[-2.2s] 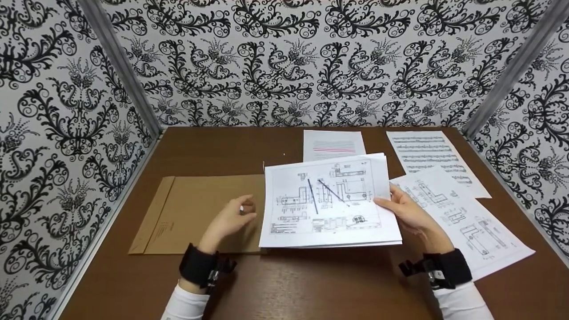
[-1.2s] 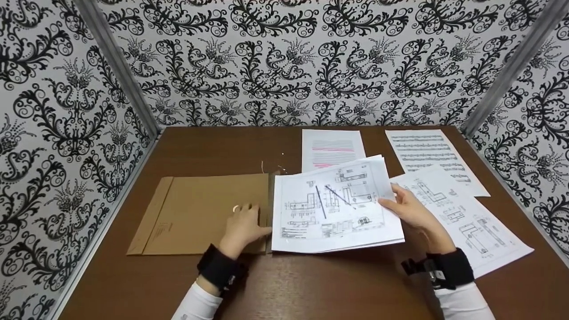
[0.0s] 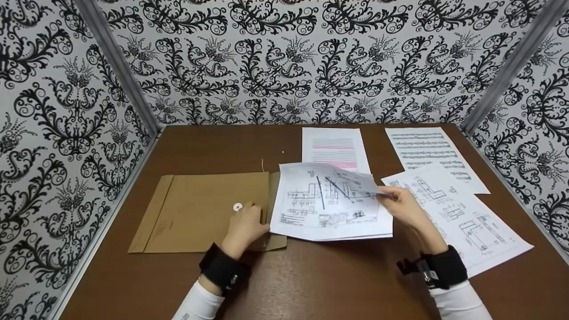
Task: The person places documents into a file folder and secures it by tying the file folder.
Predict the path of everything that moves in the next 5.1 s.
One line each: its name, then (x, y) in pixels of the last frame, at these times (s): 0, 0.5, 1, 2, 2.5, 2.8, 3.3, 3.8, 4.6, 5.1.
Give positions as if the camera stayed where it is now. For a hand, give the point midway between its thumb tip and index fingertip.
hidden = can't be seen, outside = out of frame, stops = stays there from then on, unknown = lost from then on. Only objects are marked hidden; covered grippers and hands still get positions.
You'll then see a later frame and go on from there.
stack of technical drawings with blue pen marks: (331, 202) (322, 207) (320, 207) (308, 203) (302, 205) (299, 206) (298, 207) (299, 208) (294, 208) (291, 208)
right hand: (375, 195) (364, 202) (362, 206) (340, 199) (325, 200) (316, 201) (311, 201) (323, 202) (316, 201) (308, 201)

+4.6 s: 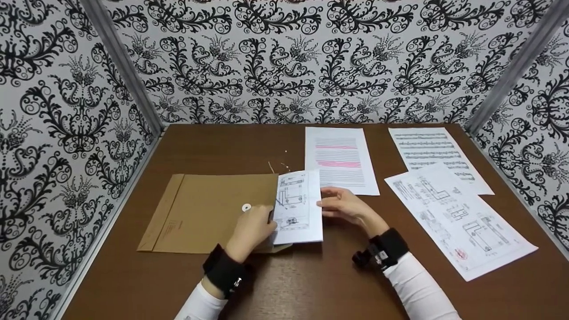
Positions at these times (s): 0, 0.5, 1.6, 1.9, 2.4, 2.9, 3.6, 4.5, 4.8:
stack of technical drawings with blue pen marks: (297, 207) (294, 207) (288, 207) (288, 206) (288, 207) (285, 209) (281, 208) (278, 200) (276, 196)
right hand: (319, 201) (311, 201) (301, 203) (300, 201) (300, 202) (291, 208) (284, 208) (276, 208) (273, 209)

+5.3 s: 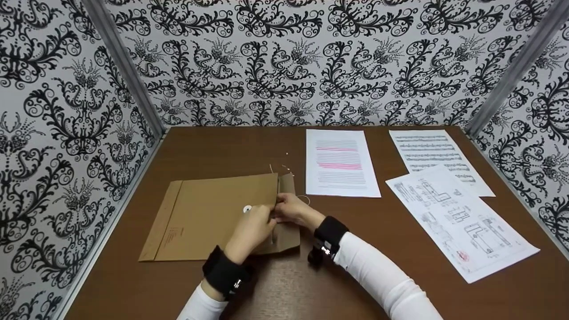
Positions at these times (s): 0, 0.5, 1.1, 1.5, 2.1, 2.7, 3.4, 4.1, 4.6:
left hand: (275, 219) (274, 221) (276, 221) (275, 221) (272, 218) (274, 229) (296, 196) (312, 193) (311, 201)
right hand: (272, 209) (272, 211) (273, 212) (288, 205) (335, 186) (360, 171) (372, 169) (375, 174) (380, 177)

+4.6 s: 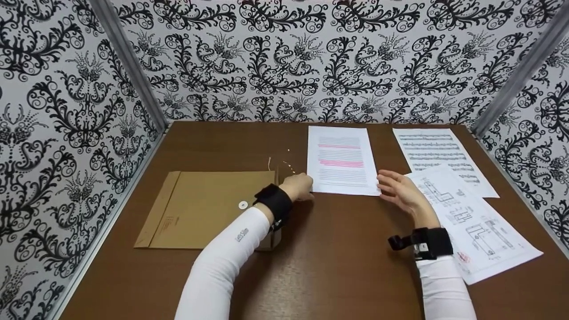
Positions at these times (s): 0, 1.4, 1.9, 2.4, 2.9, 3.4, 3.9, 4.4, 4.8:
left hand: (311, 198) (307, 205) (307, 204) (307, 205) (309, 211) (314, 210) (318, 182) (312, 174) (305, 174)
right hand: (381, 176) (382, 178) (381, 181) (379, 186) (381, 191) (392, 188) (400, 188) (394, 192) (384, 199)

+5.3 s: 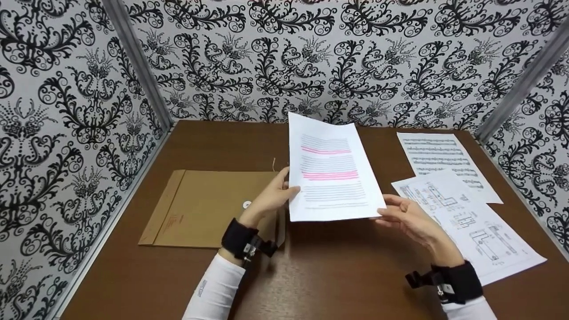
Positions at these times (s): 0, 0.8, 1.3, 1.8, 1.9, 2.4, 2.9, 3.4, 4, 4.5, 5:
text document with pink highlighting: (332, 170) (330, 174) (334, 183) (337, 190) (337, 193) (337, 196) (342, 186) (342, 175) (335, 167) (329, 168) (323, 173)
left hand: (300, 179) (296, 184) (299, 194) (301, 201) (301, 203) (300, 202) (294, 190) (292, 181) (302, 183) (298, 182) (291, 181)
right hand: (378, 207) (371, 196) (373, 184) (374, 172) (374, 171) (377, 173) (389, 173) (390, 172) (386, 171) (382, 175) (381, 175)

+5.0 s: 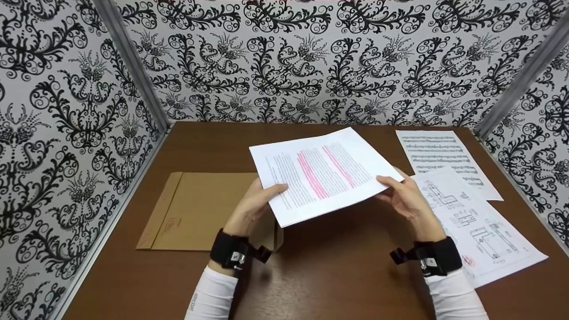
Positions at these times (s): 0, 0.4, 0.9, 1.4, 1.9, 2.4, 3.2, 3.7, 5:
text document with pink highlighting: (322, 173) (323, 181) (327, 188) (334, 197) (333, 193) (334, 191) (338, 200) stops
left hand: (289, 183) (288, 186) (288, 191) (291, 197) (289, 195) (278, 187) (276, 203) (283, 210) (277, 212)
right hand: (380, 174) (380, 180) (382, 184) (378, 193) (374, 193) (375, 193) (373, 197) stops

